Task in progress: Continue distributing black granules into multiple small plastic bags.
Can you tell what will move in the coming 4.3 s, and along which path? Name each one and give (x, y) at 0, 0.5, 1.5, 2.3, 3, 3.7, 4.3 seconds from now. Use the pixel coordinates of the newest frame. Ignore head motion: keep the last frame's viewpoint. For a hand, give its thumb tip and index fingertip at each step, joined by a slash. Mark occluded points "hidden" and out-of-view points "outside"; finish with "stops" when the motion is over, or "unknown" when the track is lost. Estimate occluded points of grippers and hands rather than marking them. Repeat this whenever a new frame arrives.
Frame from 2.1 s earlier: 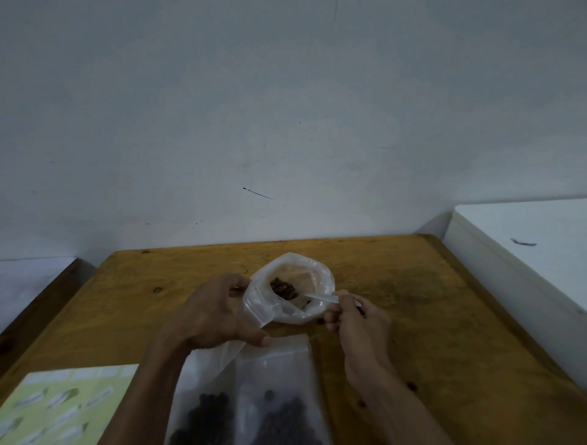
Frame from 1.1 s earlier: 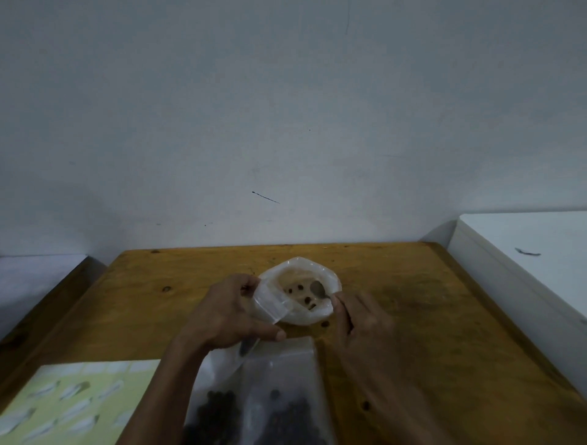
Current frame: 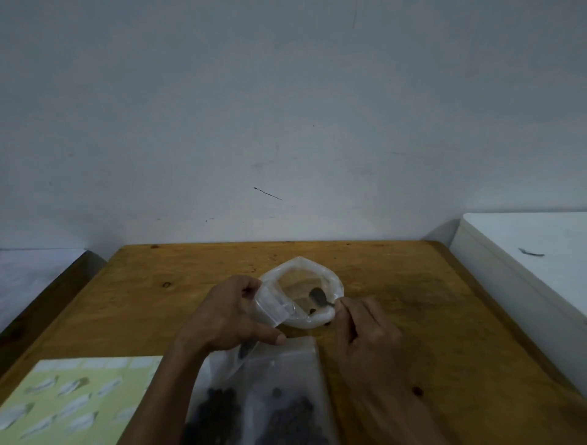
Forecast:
metal spoon: (329, 304) (321, 303) (323, 313) (335, 287) (340, 295) (328, 302) (304, 306)
small zip bag of granules: (248, 344) (246, 347) (243, 339) (245, 342) (246, 341) (239, 336) (235, 339)
left hand: (284, 337)/(260, 279) (283, 339)/(260, 280) (279, 339)/(271, 288) (278, 342)/(264, 284) (279, 342)/(264, 283) (272, 336)/(262, 276) (266, 343)/(259, 286)
right hand: (342, 305)/(335, 305) (331, 293)/(327, 299) (341, 307)/(330, 310) (369, 278)/(358, 280) (357, 292)/(350, 290) (346, 299)/(338, 300) (310, 304)/(305, 300)

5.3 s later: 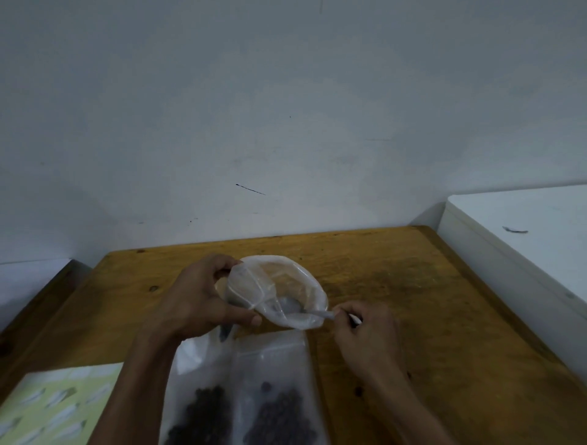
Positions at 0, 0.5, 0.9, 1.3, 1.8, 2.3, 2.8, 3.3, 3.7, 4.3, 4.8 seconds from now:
metal spoon: (316, 313) (307, 323) (303, 306) (300, 303) (312, 293) (307, 305) (314, 291) (316, 261) (287, 260) (382, 258) (364, 272)
wide plastic bag with rolled rim: (283, 292) (282, 299) (282, 298) (282, 291) (282, 291) (290, 283) (284, 283) (276, 272) (289, 269) stops
small zip bag of granules: (225, 321) (222, 328) (209, 344) (206, 347) (222, 336) (226, 326) (221, 336) (223, 319) (227, 314) (257, 291) (225, 272)
left hand: (261, 325)/(246, 269) (256, 334)/(247, 274) (240, 348)/(237, 292) (240, 350)/(236, 295) (255, 334)/(246, 279) (260, 327)/(251, 271) (247, 334)/(244, 277) (260, 314)/(244, 264) (266, 296)/(242, 255) (290, 265)/(252, 238) (255, 255)/(205, 220)
right hand: (337, 312)/(326, 316) (326, 321)/(318, 322) (326, 301)/(318, 306) (330, 298)/(317, 304) (336, 286)/(323, 297) (329, 299)/(321, 300) (348, 288)/(340, 289) (353, 256)/(344, 259) (313, 243)/(301, 262) (402, 261)/(390, 265) (354, 275)/(357, 284)

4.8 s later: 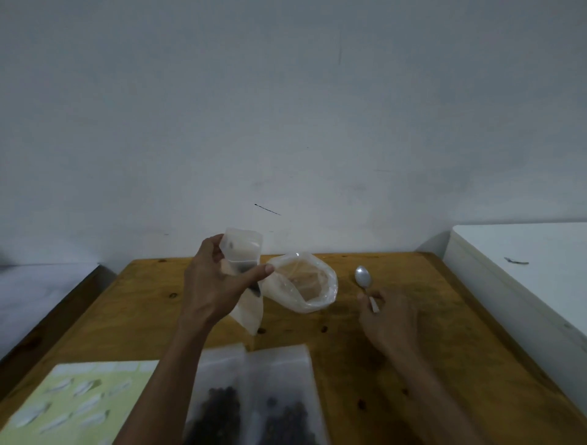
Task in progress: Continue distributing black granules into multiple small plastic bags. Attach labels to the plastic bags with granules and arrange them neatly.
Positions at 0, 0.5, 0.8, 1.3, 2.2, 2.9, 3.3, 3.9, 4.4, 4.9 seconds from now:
small zip bag of granules: (244, 281) (237, 291) (234, 313) (238, 361) outside outside outside (85, 378) (116, 349) (148, 291)
small white label sticker: hidden hidden hidden hidden hidden hidden outside (73, 344) (112, 315) (153, 269)
left hand: (272, 267)/(229, 233) (251, 288)/(210, 248) (196, 270)/(199, 279) (220, 313)/(227, 308) outside outside outside (71, 344)/(83, 338) (109, 322)/(103, 311) (142, 305)/(117, 276)
right hand: (360, 293)/(362, 301) (259, 248)/(259, 255) (264, 248)/(264, 262) (242, 316)/(241, 305) outside/(5, 375) (70, 384)/(95, 381) outside/(7, 383) (73, 336)/(91, 339) (115, 310)/(145, 287) (147, 282)/(171, 263)

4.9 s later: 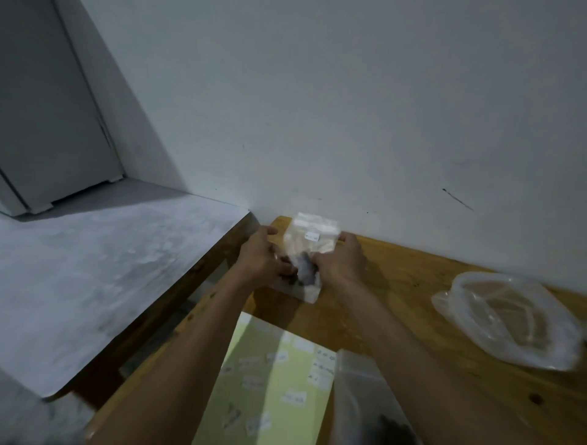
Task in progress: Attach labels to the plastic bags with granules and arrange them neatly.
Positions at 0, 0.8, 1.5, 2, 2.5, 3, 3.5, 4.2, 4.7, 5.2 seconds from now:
small zip bag of granules: (378, 413) (378, 413) (356, 354) (140, 373) (150, 383) (247, 392) (293, 366) (368, 278) (371, 282) (371, 282)
small white label sticker: hidden hidden hidden hidden (239, 350) (254, 325) (293, 309) (371, 251) (372, 263) (371, 263)
left hand: (297, 272)/(276, 232) (367, 371)/(335, 378) (338, 313)/(329, 313) (90, 318)/(119, 315) (105, 320)/(135, 331) (236, 333)/(248, 329) (299, 315)/(291, 295) (369, 284)/(345, 239) (370, 280)/(350, 250) (463, 406)/(418, 382)
right hand: (307, 250)/(331, 236) (388, 385)/(399, 346) (392, 314)/(387, 308) (243, 381)/(256, 394) (228, 365)/(244, 386) (251, 328)/(258, 345) (302, 311)/(338, 278) (378, 270)/(402, 257) (377, 280)/(387, 269) (510, 401)/(515, 378)

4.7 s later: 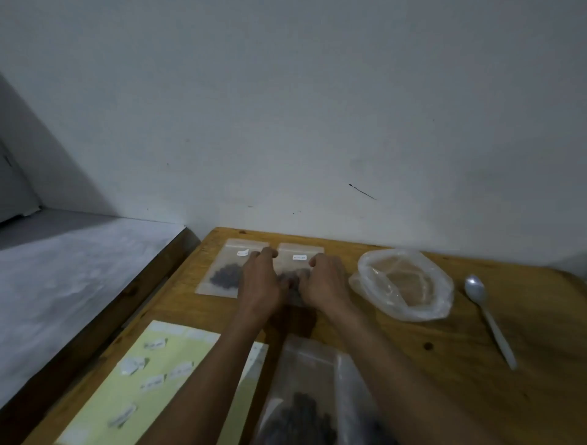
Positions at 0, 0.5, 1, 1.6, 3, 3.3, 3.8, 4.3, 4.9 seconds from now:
small zip bag of granules: (367, 417) (367, 417) outside (187, 415) (141, 409) (173, 395) (222, 316) (232, 258) (235, 269)
small white label sticker: hidden hidden hidden hidden (146, 342) (177, 334) (225, 277) (238, 233) (244, 249)
left hand: (293, 272)/(275, 248) (357, 360)/(328, 350) (367, 371)/(350, 377) (164, 353)/(191, 351) (117, 333)/(158, 344) (161, 335)/(182, 343) (217, 281)/(223, 297) (235, 253)/(214, 235) (232, 262)/(217, 252)
right hand: (300, 271)/(310, 261) (395, 348)/(400, 329) (412, 375)/(415, 348) (230, 312)/(227, 329) (130, 339)/(145, 347) (164, 332)/(186, 309) (230, 297)/(259, 259) (238, 251)/(259, 234) (243, 262)/(242, 265)

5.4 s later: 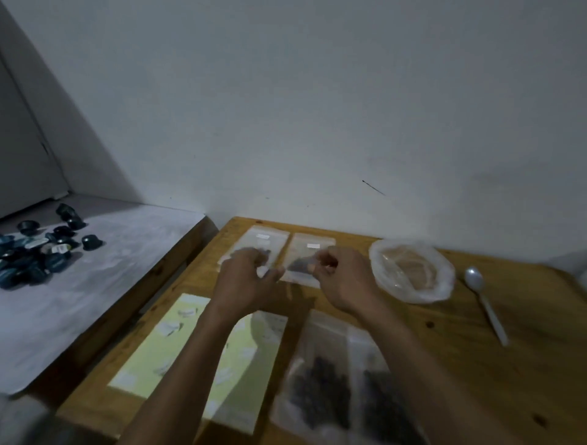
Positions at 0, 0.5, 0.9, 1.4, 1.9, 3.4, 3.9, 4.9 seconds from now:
small zip bag of granules: (385, 399) (402, 413) (408, 400) (301, 350) (122, 353) (146, 353) (212, 347) (303, 260)
small white label sticker: hidden hidden hidden hidden hidden (227, 308) (212, 300) (305, 235)
left hand: (284, 266)/(269, 254) (367, 348)/(340, 353) (381, 345)/(372, 335) (293, 286)/(305, 296) (103, 301)/(112, 317) (132, 294)/(149, 305) (200, 280)/(222, 293) (308, 248)/(280, 222)
right hand: (313, 264)/(314, 259) (369, 356)/(385, 331) (412, 338)/(429, 306) (321, 270)/(321, 278) (243, 313)/(257, 329) (232, 311)/(239, 302) (222, 289)/(223, 284) (307, 253)/(329, 232)

